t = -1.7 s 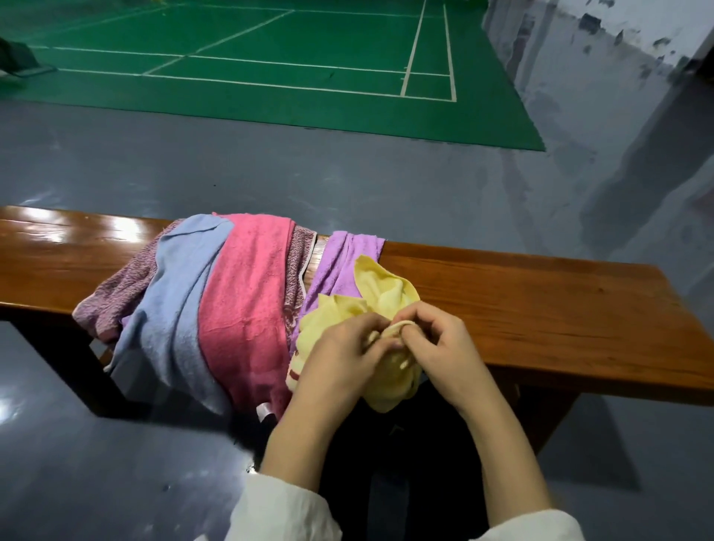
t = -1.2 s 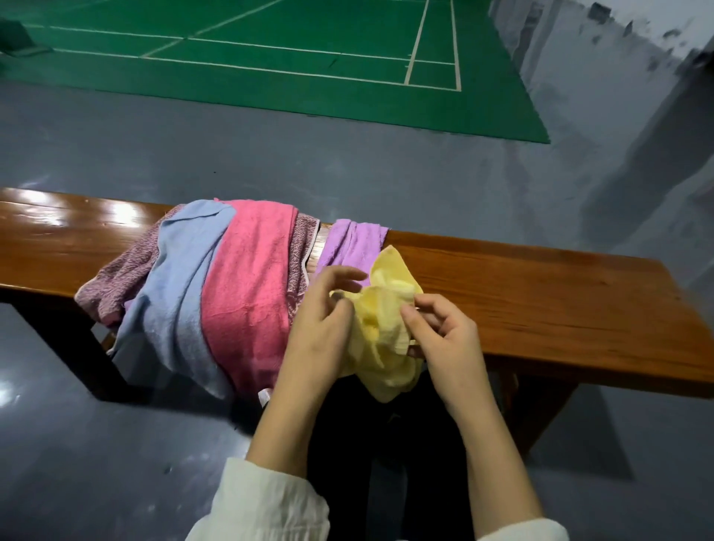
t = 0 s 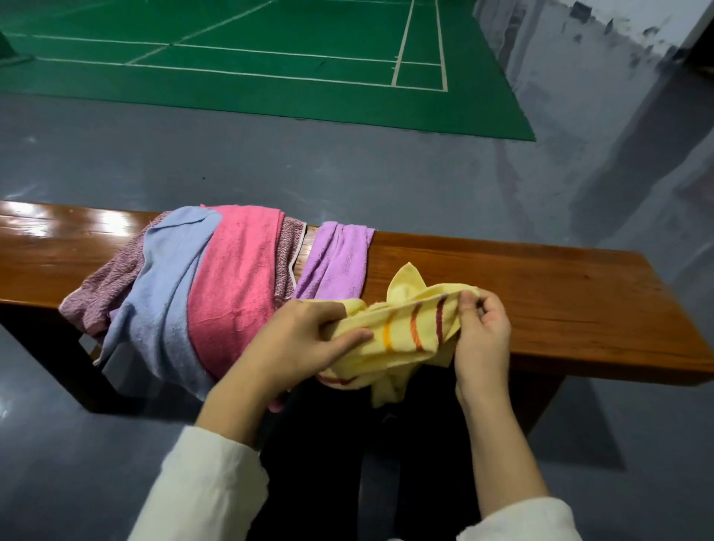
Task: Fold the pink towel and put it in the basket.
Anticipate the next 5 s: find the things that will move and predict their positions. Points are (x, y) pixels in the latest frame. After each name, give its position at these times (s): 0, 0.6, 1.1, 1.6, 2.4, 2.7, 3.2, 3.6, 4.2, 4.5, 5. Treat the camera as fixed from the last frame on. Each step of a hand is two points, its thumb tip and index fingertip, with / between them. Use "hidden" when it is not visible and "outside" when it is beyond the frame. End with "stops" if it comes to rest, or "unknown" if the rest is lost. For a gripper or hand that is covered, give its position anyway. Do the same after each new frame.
yellow striped towel: (390, 332) (374, 339) (357, 335) (363, 306) (364, 225) (367, 218) (376, 267) (351, 310) (362, 306) (364, 301) (348, 311)
left hand: (370, 332)/(321, 340) (277, 292)/(253, 315) (249, 281)/(244, 270) (239, 233)/(237, 234) (177, 50)/(176, 93) (173, 5)/(178, 24) (237, 232)/(241, 235) (266, 278)/(273, 285) (268, 247)/(255, 246) (276, 240)/(271, 247) (312, 243)/(313, 242)
right hand: (466, 288)/(451, 294) (495, 291)/(489, 288) (483, 286)/(481, 278) (503, 241)/(500, 236) (645, 66)/(626, 78) (612, 30)/(600, 37) (536, 230)/(532, 231) (452, 270)/(462, 255) (280, 250)/(285, 254) (286, 249)/(286, 245) (316, 243)/(321, 238)

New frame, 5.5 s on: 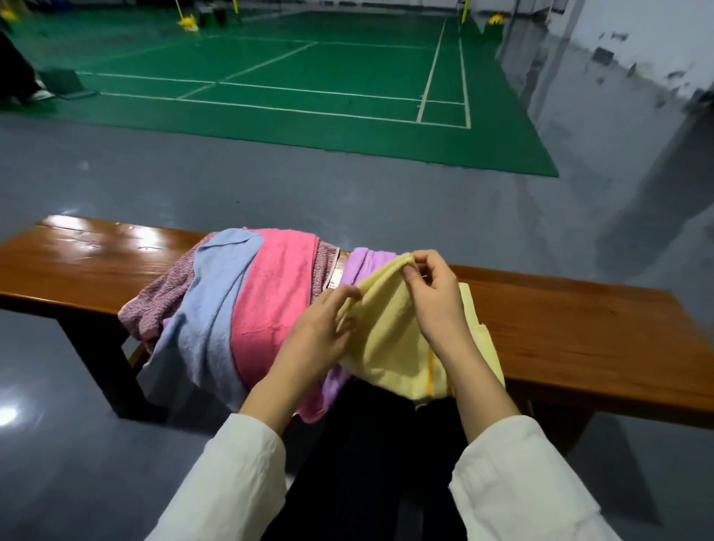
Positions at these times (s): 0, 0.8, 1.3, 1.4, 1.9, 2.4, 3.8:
yellow striped towel: (407, 329) (410, 313) (440, 262) (448, 267) (457, 160) (399, 327) (398, 314)
left hand: (352, 320)/(363, 299) (343, 281)/(338, 261) (380, 183)/(376, 205) (388, 167)/(382, 194) (380, 92)/(392, 98) (353, 305)/(356, 311) (371, 296)/(339, 283)
right hand: (405, 260)/(401, 261) (463, 241)/(460, 239) (562, 174)/(547, 183) (574, 160)/(560, 167) (576, 91)/(563, 99) (463, 313)/(457, 315) (423, 310)/(440, 316)

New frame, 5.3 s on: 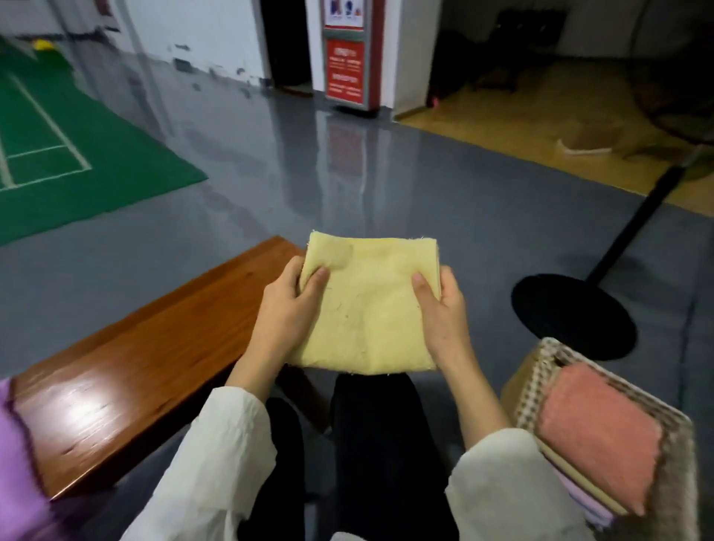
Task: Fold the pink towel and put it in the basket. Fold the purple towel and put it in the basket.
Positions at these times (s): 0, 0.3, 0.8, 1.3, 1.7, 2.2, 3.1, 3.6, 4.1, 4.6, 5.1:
yellow striped towel: (368, 303) (542, 341) (662, 429) (653, 421) (630, 432) (630, 432) hidden hidden hidden hidden hidden
left hand: (327, 266)/(321, 279) (493, 293)/(474, 304) (609, 372)/(593, 380) (611, 370)/(596, 368) (583, 375)/(567, 374) (460, 303)/(451, 303) outside outside outside outside outside
right hand: (415, 273)/(414, 276) (598, 326)/(591, 324) outside (712, 424)/outside (664, 432)/(663, 434) (505, 313)/(502, 319) outside/(4, 434) outside outside outside outside

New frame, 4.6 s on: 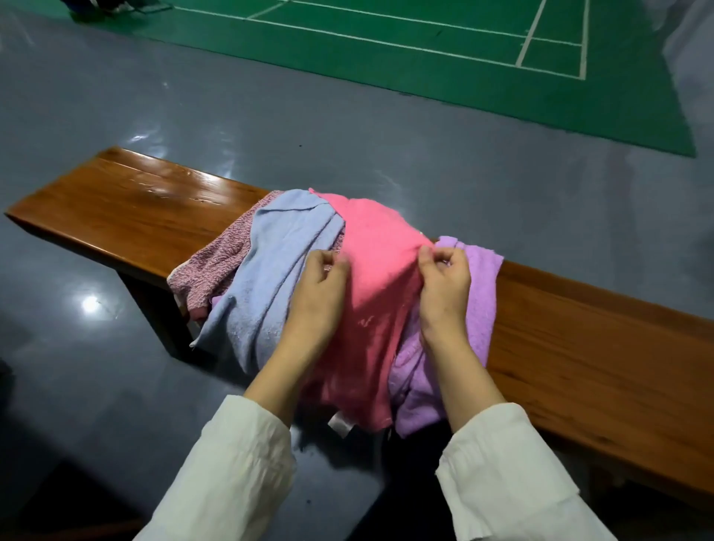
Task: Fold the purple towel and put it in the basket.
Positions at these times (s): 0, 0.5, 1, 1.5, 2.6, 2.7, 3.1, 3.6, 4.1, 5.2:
pink towel: (370, 307) (397, 330) (656, 368) (543, 367) (542, 402) (541, 414) (556, 439) (544, 400) (542, 406) (534, 427)
left hand: (346, 255)/(343, 264) (413, 284)/(421, 282) (710, 236)/(705, 196) (556, 418)/(562, 406) (450, 377)/(453, 384) (452, 369)/(425, 392) (551, 402)/(541, 371) (551, 406)/(531, 384) (462, 306)/(446, 297) (577, 427)/(578, 369)
right hand: (423, 247)/(427, 256) (419, 265)/(400, 259) outside (594, 406)/(558, 403) (689, 418)/(712, 434) (698, 417)/outside (556, 432)/(587, 448) (562, 420)/(596, 454) (658, 414)/(682, 417) (596, 412)/(574, 417)

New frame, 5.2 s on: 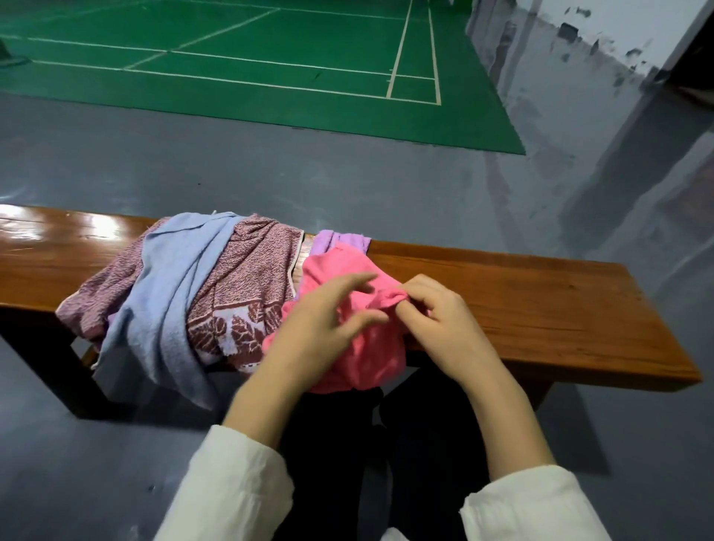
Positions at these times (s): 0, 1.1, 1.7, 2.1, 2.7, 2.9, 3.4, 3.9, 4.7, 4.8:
pink towel: (351, 318) (342, 326) (343, 328) (356, 334) (349, 329) (347, 330) (361, 334) (366, 341) (361, 351) (362, 349)
left hand: (381, 313)/(378, 278) (289, 269)/(272, 252) (391, 322)/(402, 299) (394, 310)/(379, 309) (420, 311)/(393, 314) (417, 314)/(386, 319) (394, 325)/(369, 323) (351, 325)/(311, 334) (321, 292)/(292, 301) (315, 285)/(301, 300)
right hand: (393, 303)/(381, 309) (443, 284)/(436, 287) (404, 303)/(397, 296) (405, 305)/(395, 301) (420, 310)/(400, 312) (420, 311)/(394, 315) (446, 300)/(415, 308) (486, 310)/(462, 318) (503, 323)/(480, 331) (507, 321)/(484, 331)

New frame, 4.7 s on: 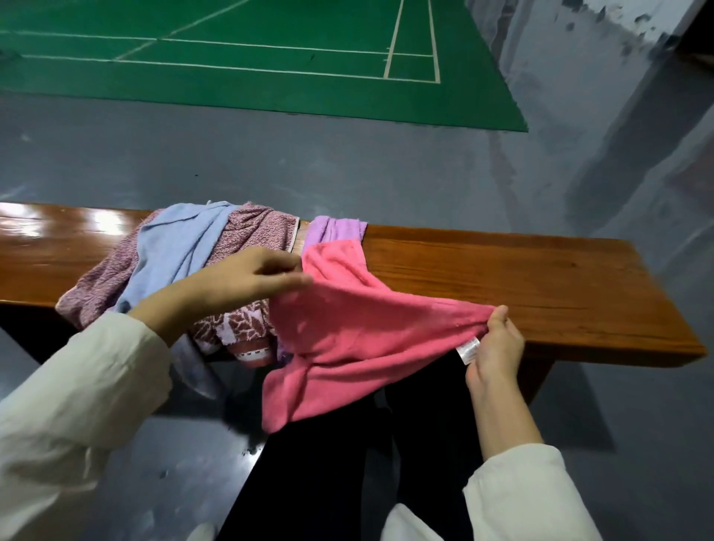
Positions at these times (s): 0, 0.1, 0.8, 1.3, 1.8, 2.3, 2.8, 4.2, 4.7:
pink towel: (357, 335) (358, 333) (353, 328) (343, 320) (352, 252) (341, 207) (373, 65) (357, 300) (354, 291)
left hand: (312, 277)/(285, 286) (307, 270)/(293, 286) (250, 282)/(252, 276) (224, 263)/(224, 248) (198, 159)/(193, 158) (132, 14)/(147, 48) outside (261, 252)/(263, 260) (277, 242)/(268, 255)
right hand: (502, 303)/(478, 312) (505, 301)/(482, 311) (516, 282)/(492, 291) (513, 278)/(491, 288) (544, 171)/(523, 181) (649, 31)/(610, 58) outside (280, 261)/(274, 260) (288, 251)/(283, 245)

